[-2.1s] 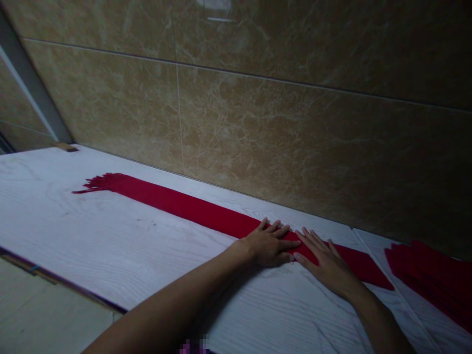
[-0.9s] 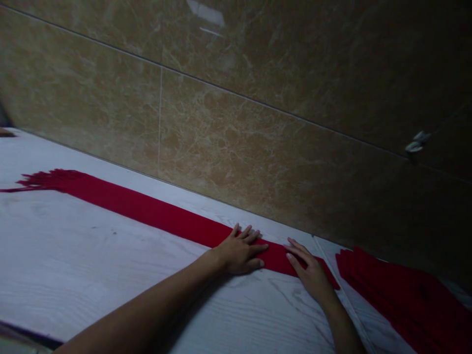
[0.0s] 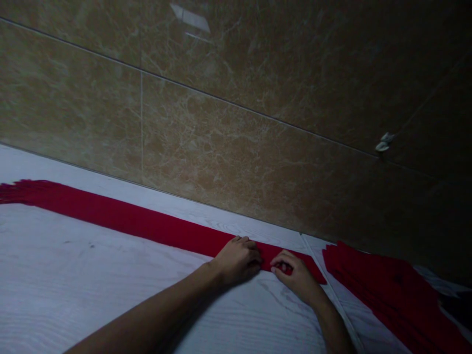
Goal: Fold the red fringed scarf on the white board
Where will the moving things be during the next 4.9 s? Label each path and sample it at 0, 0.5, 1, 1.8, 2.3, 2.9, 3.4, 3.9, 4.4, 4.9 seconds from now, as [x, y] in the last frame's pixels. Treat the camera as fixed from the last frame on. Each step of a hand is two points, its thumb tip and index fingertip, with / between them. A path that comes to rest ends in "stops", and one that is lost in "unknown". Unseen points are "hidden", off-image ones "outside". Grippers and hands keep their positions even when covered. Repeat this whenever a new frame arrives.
left hand: [259, 269]/[261, 266] [258, 255]/[258, 260] [259, 253]/[259, 258] [256, 263]/[259, 268] [257, 263]/[258, 270] [256, 263]/[258, 270] [255, 263]/[258, 269] [256, 256]/[262, 254] [258, 259]/[259, 240] [256, 263]/[255, 242]
right hand: [274, 268]/[271, 269] [274, 262]/[269, 266] [255, 271]/[254, 264] [265, 272]/[269, 271] [285, 280]/[286, 271] [314, 273]/[312, 265] [320, 279]/[315, 269] [334, 292]/[327, 280] [288, 255]/[284, 244] [292, 268]/[290, 250]

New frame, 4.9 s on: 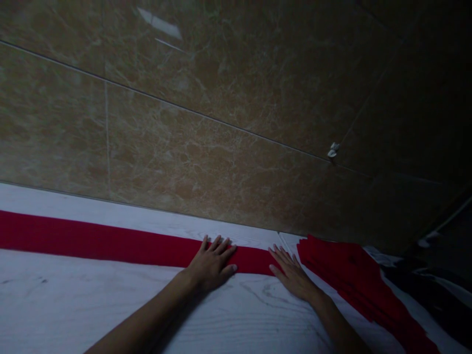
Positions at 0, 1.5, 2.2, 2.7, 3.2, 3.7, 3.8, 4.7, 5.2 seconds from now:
left hand: [238, 267]/[236, 247] [237, 268]/[233, 245] [237, 268]/[234, 246] [237, 268]/[233, 245] [237, 268]/[233, 245] [237, 270]/[233, 245] [238, 271]/[235, 246] [229, 256]/[229, 241] [229, 260]/[227, 242]
right hand: [271, 266]/[269, 250] [303, 273]/[297, 272] [303, 271]/[298, 272] [305, 272]/[304, 275] [308, 273]/[303, 270] [281, 262]/[279, 248] [271, 256]/[269, 244] [230, 253]/[226, 241] [231, 255]/[227, 243]

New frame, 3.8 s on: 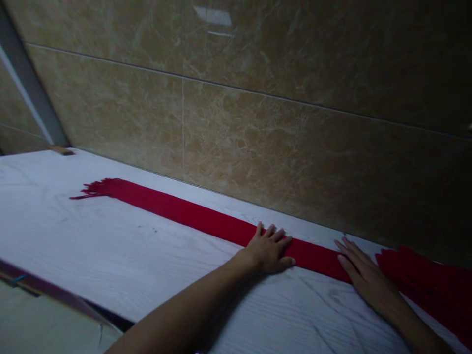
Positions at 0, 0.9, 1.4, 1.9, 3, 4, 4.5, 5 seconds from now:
left hand: [298, 264]/[292, 237] [287, 246]/[286, 231] [287, 250]/[283, 231] [286, 244]/[280, 229] [278, 242]/[274, 227] [265, 243]/[266, 227] [266, 245]/[266, 230] [274, 257]/[272, 231]
right hand: [340, 259]/[334, 245] [286, 243]/[280, 230] [287, 246]/[281, 232] [286, 246]/[281, 233] [285, 245]/[281, 231] [269, 248]/[267, 232] [270, 249]/[268, 234] [274, 247]/[270, 233]

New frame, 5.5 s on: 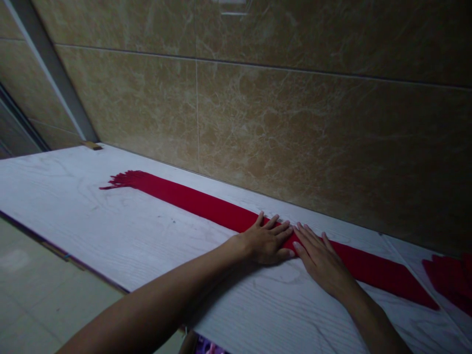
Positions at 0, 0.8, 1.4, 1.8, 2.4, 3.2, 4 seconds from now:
left hand: [298, 256]/[296, 228] [286, 235]/[286, 218] [288, 239]/[284, 220] [294, 246]/[289, 223] [295, 248]/[290, 225] [299, 253]/[296, 227] unknown
right hand: [297, 245]/[291, 228] [297, 245]/[290, 229] [295, 246]/[291, 228] [296, 246]/[292, 229] [295, 246]/[291, 228] [299, 252]/[285, 241] [297, 250]/[286, 237]

